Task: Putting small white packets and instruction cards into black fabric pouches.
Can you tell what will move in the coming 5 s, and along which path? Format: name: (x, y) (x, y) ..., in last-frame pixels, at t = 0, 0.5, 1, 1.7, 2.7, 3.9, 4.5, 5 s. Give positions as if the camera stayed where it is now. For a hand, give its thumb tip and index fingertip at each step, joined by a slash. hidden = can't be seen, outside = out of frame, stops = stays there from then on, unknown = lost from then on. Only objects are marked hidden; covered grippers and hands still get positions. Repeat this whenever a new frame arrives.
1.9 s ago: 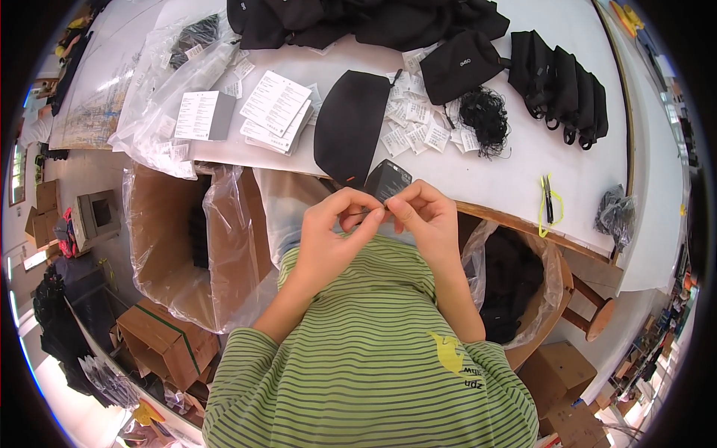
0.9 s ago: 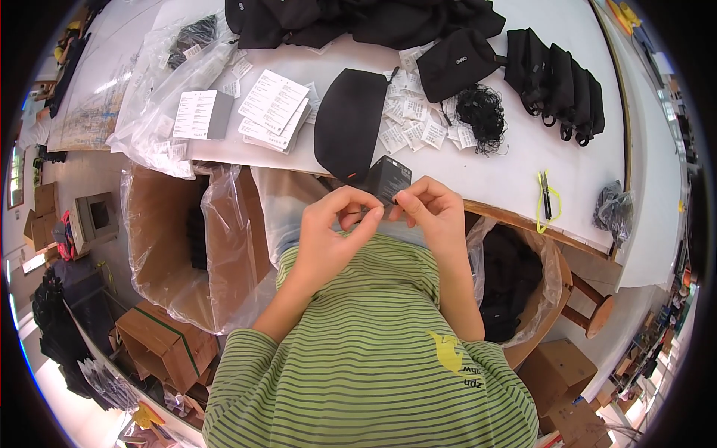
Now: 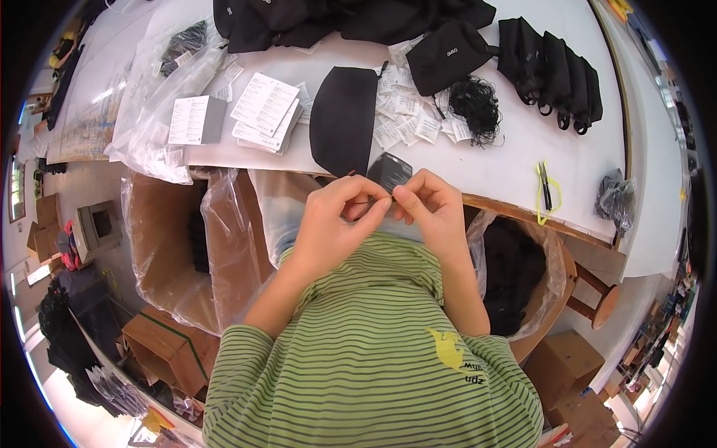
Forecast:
black fabric zip pouch: (343, 120) (374, 127) (378, 132) (378, 136) (374, 145) (427, 159) stops
black and white tag cards on a string: (389, 174) (446, 190) (456, 170) (451, 185) (507, 206) (555, 167) (438, 158) hidden
left hand: (384, 206)/(377, 200) (350, 117)/(395, 113) (356, 136)/(361, 125) (365, 150)/(372, 134) (366, 167)/(371, 138) (413, 172)/(412, 163) (420, 181)/(423, 166) (421, 179)/(434, 160)
right hand: (395, 192)/(401, 200) (459, 186)/(459, 197) (500, 173)/(497, 185) (496, 184)/(493, 191) (501, 207)/(496, 190) (561, 161)/(552, 162) (444, 166)/(459, 170) (432, 186)/(451, 177)

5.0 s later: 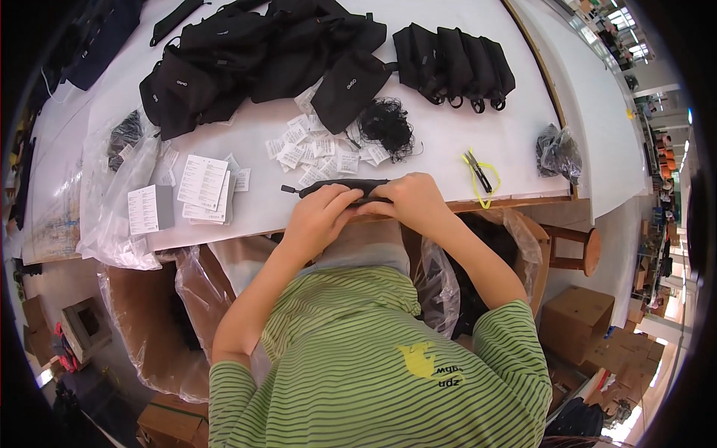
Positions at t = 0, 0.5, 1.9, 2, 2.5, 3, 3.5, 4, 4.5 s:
black fabric zip pouch: (353, 193) (361, 196) (354, 196) (355, 196) (353, 196) (354, 193) (354, 191) (277, 182) (323, 205)
left hand: (353, 210)/(358, 189) (349, 211)/(358, 199) (369, 201)/(371, 190) (364, 190)/(364, 181) (292, 151)/(276, 153) (358, 209)/(356, 192) (338, 195)/(330, 176) (291, 195)/(279, 179) (329, 219)/(325, 197)
right hand: (365, 212)/(381, 198) (409, 175)/(422, 181) (387, 217)/(399, 206) (388, 216)/(400, 206) (388, 210)/(401, 204) (389, 214)/(399, 204) (386, 198)/(391, 184) (369, 185)/(358, 190) (352, 156)/(336, 149)

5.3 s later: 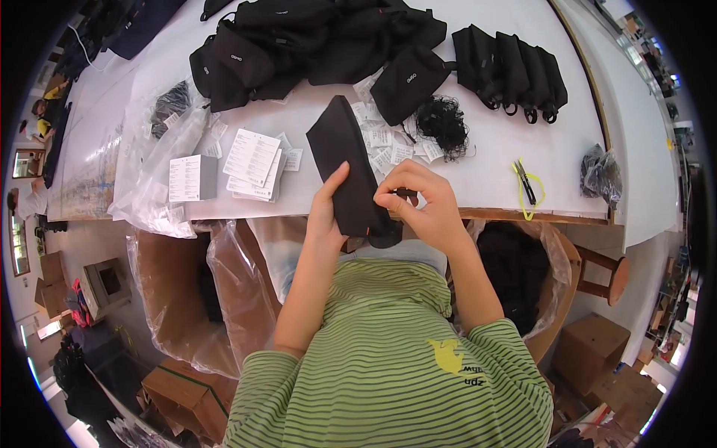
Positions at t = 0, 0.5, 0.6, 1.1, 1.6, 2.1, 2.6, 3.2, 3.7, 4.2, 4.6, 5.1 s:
black fabric zip pouch: (347, 166) (337, 165) (337, 166) (360, 180) (358, 183) (349, 181) (365, 175) (369, 167) (383, 171) (405, 212) (420, 191) (592, 85)
left hand: (343, 163)/(361, 165) (328, 164)/(346, 164) (332, 166)/(348, 165) (353, 174)/(355, 169) (342, 174)/(351, 171) (339, 181)/(343, 172) (369, 190)/(360, 151) (370, 189)/(382, 162) (344, 160)/(350, 140) (382, 196)/(388, 181) (395, 174)/(400, 170) (370, 192)/(365, 165)
right hand: (382, 198)/(385, 196) (371, 221)/(375, 216) (375, 217)/(378, 211) (413, 182)/(399, 155) (425, 191)/(418, 163) (367, 237)/(374, 196) (395, 200)/(397, 177) (395, 203)/(393, 173) (417, 189)/(416, 166) (437, 213)/(429, 189) (434, 234)/(439, 187) (589, 102)/(597, 99)

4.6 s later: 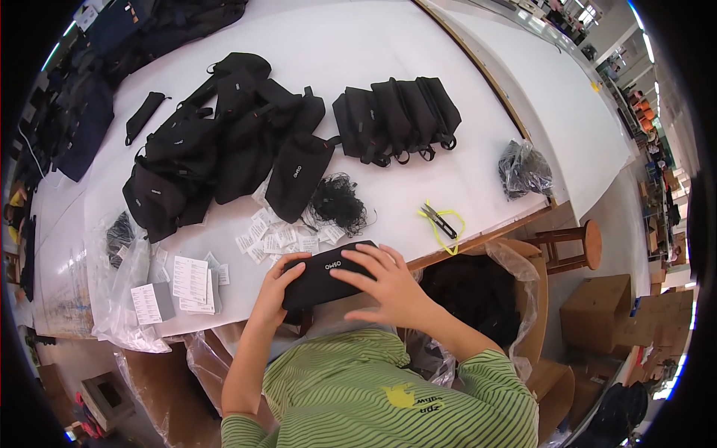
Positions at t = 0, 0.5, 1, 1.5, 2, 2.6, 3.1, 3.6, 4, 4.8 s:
black fabric zip pouch: (328, 276) (478, 89) (449, 107) stops
black and white instruction tag cards: (190, 278) (190, 278) (190, 278) (190, 278) (190, 278) (189, 277) (201, 280) (265, 299) (271, 301) (282, 325)
thin black tag string: hidden hidden hidden hidden (369, 204) (321, 129) (294, 222) (283, 279) (286, 282) (292, 301)
left hand: (304, 267)/(310, 259) (293, 285)/(282, 263) (287, 287)/(278, 265) (273, 266)/(266, 252) (200, 286)/(174, 274) (195, 286)/(168, 268) (208, 285)/(197, 274) (291, 296)/(274, 280) (285, 293)/(279, 285) (282, 303)/(286, 305)
right hand: (353, 308)/(341, 268) (480, 108)/(488, 100) (451, 105)/(454, 102) (377, 207)/(381, 199) (372, 195)/(375, 195) (310, 113)/(297, 86) (298, 218)/(281, 188) (290, 278)/(273, 255) (290, 285)/(272, 265) (297, 301)/(295, 295)

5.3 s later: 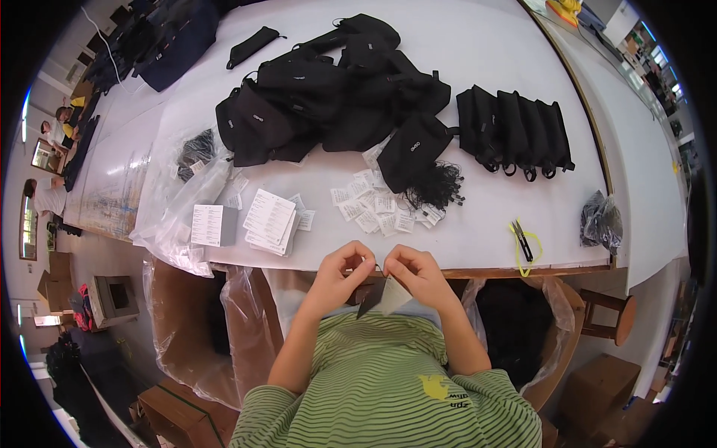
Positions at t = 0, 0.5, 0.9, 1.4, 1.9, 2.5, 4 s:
black fabric zip pouch: (413, 151) (413, 146) (370, 169) (367, 222) (371, 222) (362, 232) (362, 232)
black and white instruction tag cards: (381, 296) (411, 257) (419, 263) (426, 281) (412, 288) (397, 301) (393, 296)
thin black tag string: (379, 269) (417, 239) (425, 251) (438, 283) (400, 271) (378, 270) (384, 282)
left hand: (372, 260)/(371, 261) (393, 159)/(383, 141) (340, 153)/(344, 150) (368, 267)/(364, 259) (388, 277)/(380, 276) (366, 272)/(364, 268) (383, 291)/(379, 291)
right hand: (385, 265)/(385, 268) (423, 252)/(420, 256) (430, 263)/(428, 266) (429, 288)/(431, 290) (411, 272)/(414, 272) (394, 282)/(396, 275) (391, 282)/(395, 282)

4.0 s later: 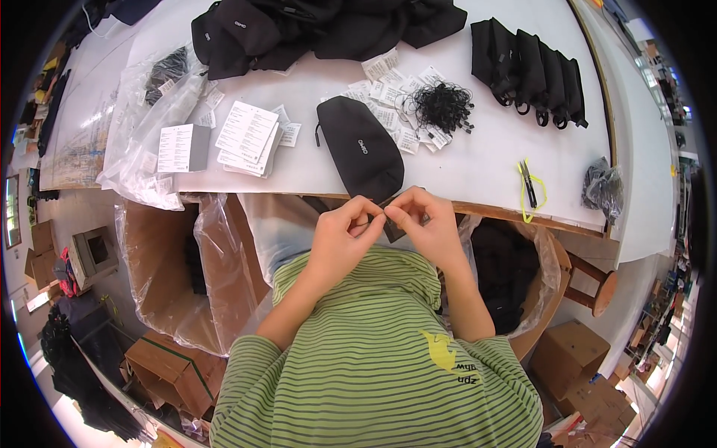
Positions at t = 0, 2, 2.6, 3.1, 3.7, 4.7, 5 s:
black fabric zip pouch: (361, 148) (367, 189) (351, 189) (347, 191) (355, 160) (342, 155) (343, 156)
black and white instruction tag cards: (394, 226) (410, 239) (394, 257) (398, 228) (400, 222) (447, 227) (455, 251)
thin black tag string: (383, 209) hidden hidden hidden hidden (428, 193) (427, 199)
left hand: (382, 219)/(377, 220) (345, 213)/(356, 194) (334, 209)/(342, 194) (349, 224)/(363, 185) (366, 186)/(365, 154) (343, 170)/(332, 161) (344, 168)/(331, 159)
right hand: (391, 210)/(395, 211) (422, 204)/(418, 195) (407, 211)/(403, 199) (394, 180)/(388, 169) (393, 149)/(392, 140) (452, 202)/(453, 201) (448, 228)/(443, 210)

